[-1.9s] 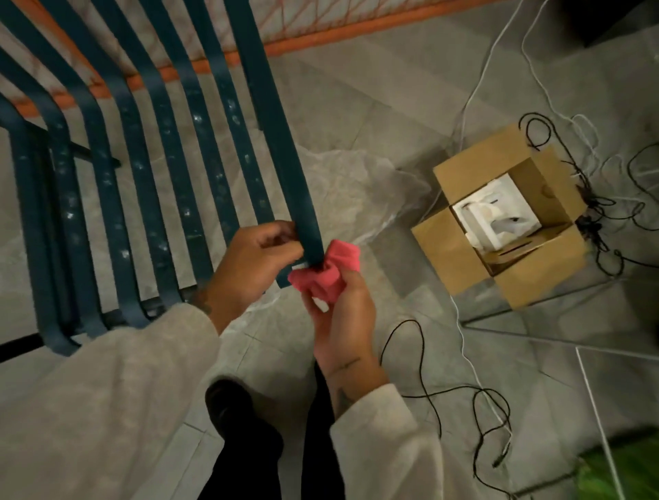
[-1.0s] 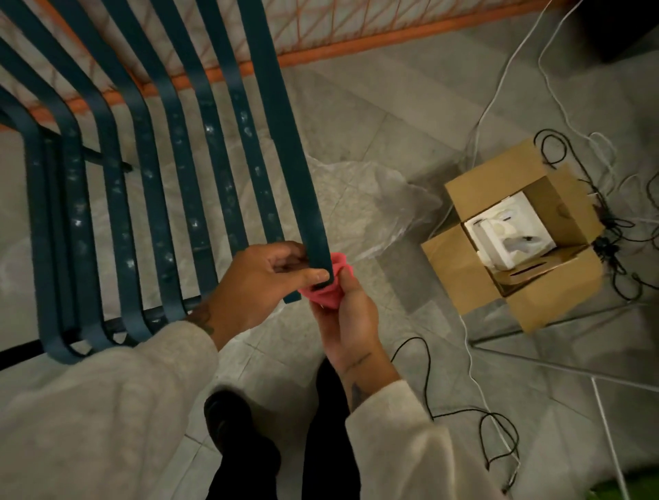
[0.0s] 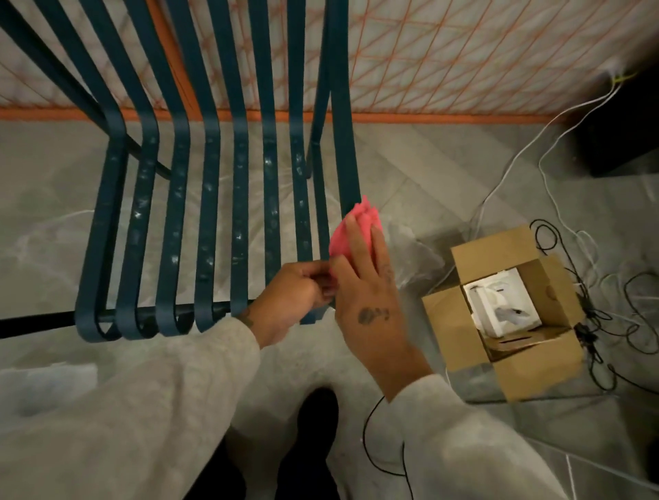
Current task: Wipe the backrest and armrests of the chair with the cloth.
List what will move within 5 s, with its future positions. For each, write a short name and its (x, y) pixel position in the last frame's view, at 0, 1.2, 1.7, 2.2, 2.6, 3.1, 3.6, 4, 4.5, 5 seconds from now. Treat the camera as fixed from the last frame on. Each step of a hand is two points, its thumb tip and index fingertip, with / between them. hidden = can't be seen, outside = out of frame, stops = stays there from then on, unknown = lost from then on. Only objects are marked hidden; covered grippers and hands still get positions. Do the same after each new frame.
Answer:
pink cloth: (355, 231) (357, 245) (357, 246) (360, 244) (358, 260) (350, 303) (380, 303) (354, 321) (404, 298) (360, 342)
left hand: (319, 299)/(347, 270) (324, 236)/(347, 267) (356, 223)/(330, 213) (360, 236)/(348, 240) (363, 233)/(350, 237) (360, 231)/(348, 241) (357, 238)/(346, 235) (344, 287)/(351, 280) (310, 322)/(323, 302) (319, 287)/(339, 283)
right hand: (341, 281)/(331, 268) (336, 255)/(365, 222) (335, 255)/(359, 227) (339, 243)/(359, 235) (340, 263)/(357, 250) (332, 308)/(347, 285) (371, 313)/(371, 285) (357, 320)/(347, 294) (410, 303)/(408, 281) (350, 334)/(323, 306)

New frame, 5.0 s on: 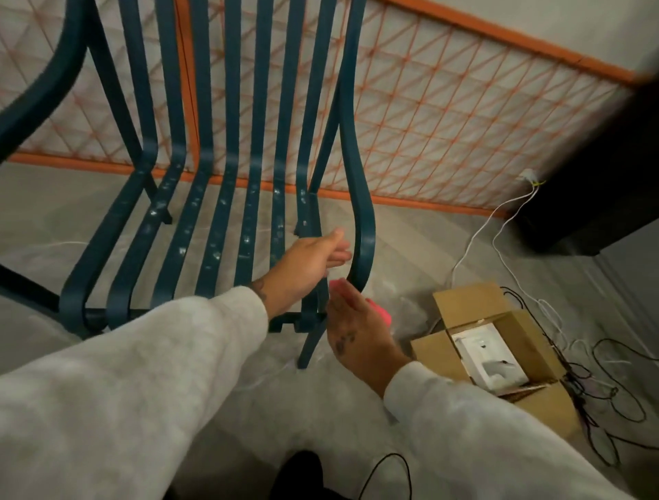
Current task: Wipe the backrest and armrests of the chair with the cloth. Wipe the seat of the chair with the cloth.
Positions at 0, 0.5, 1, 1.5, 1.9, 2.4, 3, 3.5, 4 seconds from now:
pink cloth: (371, 307) (358, 311) (360, 318) (381, 228) (371, 282) (391, 293) (203, 397) (79, 457) (117, 306)
left hand: (341, 228)/(353, 244) (341, 221)/(354, 240) (346, 232)/(357, 245) (352, 182)/(363, 212) (347, 191)/(353, 213) (344, 236)/(338, 239) (97, 454)/(101, 356) outside/(4, 388) (69, 266)/(74, 265)
right hand: (362, 292)/(333, 277) (335, 336)/(326, 301) (332, 344)/(318, 322) (386, 227)/(381, 198) (375, 272)/(360, 251) (397, 281)/(394, 268) (160, 378)/(221, 299) (75, 380)/(82, 384) (117, 300)/(138, 250)

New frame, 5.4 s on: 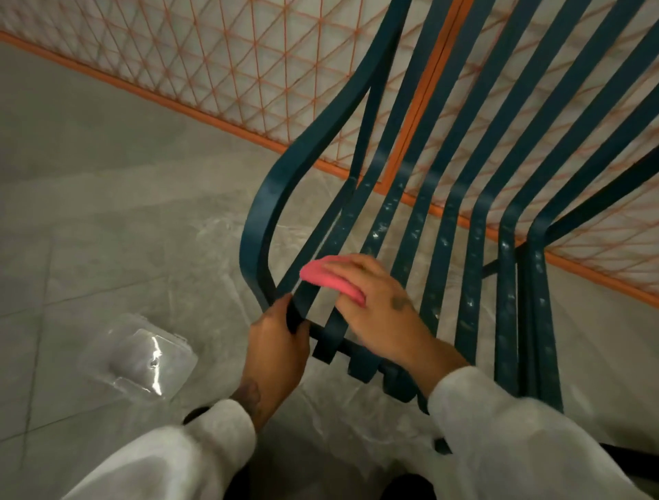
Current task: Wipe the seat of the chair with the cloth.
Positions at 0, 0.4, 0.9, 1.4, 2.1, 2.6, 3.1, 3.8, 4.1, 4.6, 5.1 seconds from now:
pink cloth: (329, 276) (323, 259) (295, 309) (289, 316) (311, 273) (327, 255) (351, 209) (376, 167) (370, 183) (355, 192) (334, 226)
left hand: (306, 317)/(305, 300) (306, 319)/(303, 304) (284, 329)/(292, 319) (270, 288)/(295, 300) (305, 279)/(296, 252) (320, 279)/(323, 278) (343, 242)/(335, 240) (343, 244)/(332, 240) (346, 243)/(335, 241) (341, 245)/(332, 242) (342, 246)/(337, 249)
right hand: (341, 293)/(318, 263) (343, 294)/(312, 256) (321, 342)/(273, 320) (288, 344)/(261, 330) (329, 286)/(297, 272) (345, 281)/(320, 253) (365, 229)/(345, 204) (387, 180)/(369, 161) (382, 201)/(366, 179) (379, 203)/(349, 190) (368, 241)/(324, 221)

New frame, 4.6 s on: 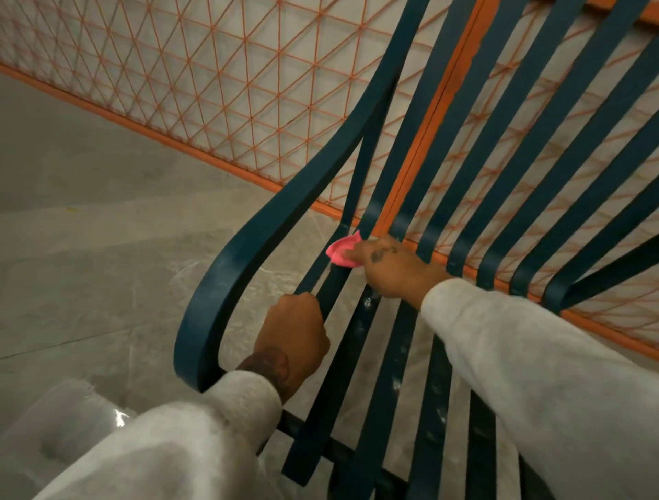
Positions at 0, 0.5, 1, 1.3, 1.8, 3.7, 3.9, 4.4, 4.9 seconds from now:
pink cloth: (345, 250) (317, 296) (340, 256) (343, 301) (451, 258) (364, 288) (354, 323) (350, 353) (337, 379)
left hand: (325, 320)/(314, 314) (326, 323)/(319, 326) (329, 319)/(309, 313) (330, 323)/(315, 316) (377, 326)/(362, 334) (332, 335)/(347, 318) (304, 384)/(327, 353) (299, 385)/(334, 354) (295, 402)/(309, 359)
right hand: (373, 264)/(338, 247) (358, 315)/(305, 290) (368, 285)/(336, 252) (361, 308)/(321, 291) (453, 237)/(436, 239) (390, 303)/(363, 277) (382, 341)/(352, 317) (375, 378)/(341, 346) (363, 414)/(331, 358)

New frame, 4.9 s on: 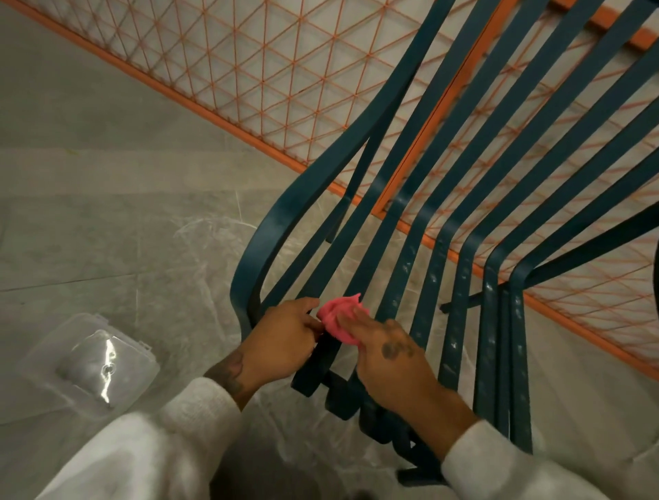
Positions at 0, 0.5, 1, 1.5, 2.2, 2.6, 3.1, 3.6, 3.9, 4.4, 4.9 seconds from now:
pink cloth: (342, 318) (328, 351) (325, 343) (337, 396) (352, 273) (344, 312) (347, 303) (412, 326) (371, 355) (353, 373) (353, 421)
left hand: (310, 330)/(321, 300) (303, 308)/(317, 342) (296, 301)/(310, 356) (312, 315)/(300, 341) (329, 310)/(329, 323) (320, 311)/(335, 324) (317, 317)/(333, 309) (309, 333)/(324, 323) stops
right hand: (361, 345)/(339, 301) (347, 383)/(318, 333) (342, 382)/(323, 342) (268, 423)/(281, 419) (375, 289)/(344, 265) (362, 336)/(339, 298) (360, 322)/(338, 291) (419, 319)/(405, 291) (382, 398)/(358, 356) (367, 455)/(339, 383) (360, 476)/(345, 450)

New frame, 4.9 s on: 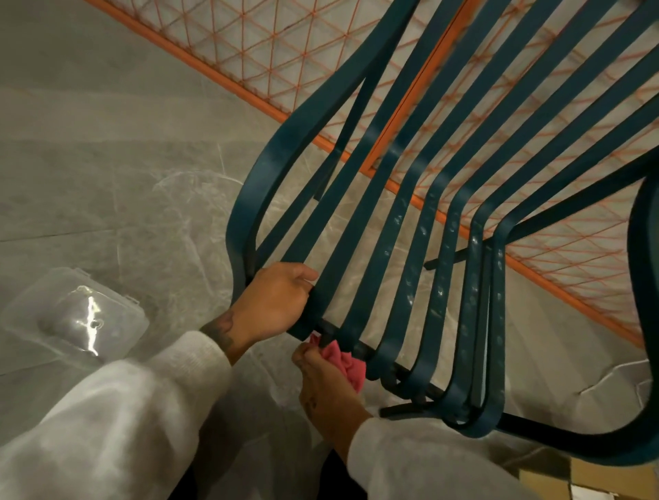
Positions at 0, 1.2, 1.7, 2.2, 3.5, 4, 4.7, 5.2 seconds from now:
pink cloth: (344, 363) (384, 253) (386, 260) (436, 225) (415, 188) (405, 196) (400, 140) (436, 156)
left hand: (303, 283)/(317, 275) (354, 245)/(350, 238) (361, 249)/(354, 239) (369, 221)/(366, 221) (378, 204)/(377, 196) (379, 194)/(378, 191) (377, 202)/(373, 198) (377, 202)/(375, 197)
right hand: (351, 409)/(337, 388) (388, 272)/(382, 251) (393, 285)/(389, 265) (431, 196)/(426, 200) (424, 190)/(407, 172) (413, 195)/(395, 183) (405, 166)/(396, 139) (447, 162)/(435, 140)

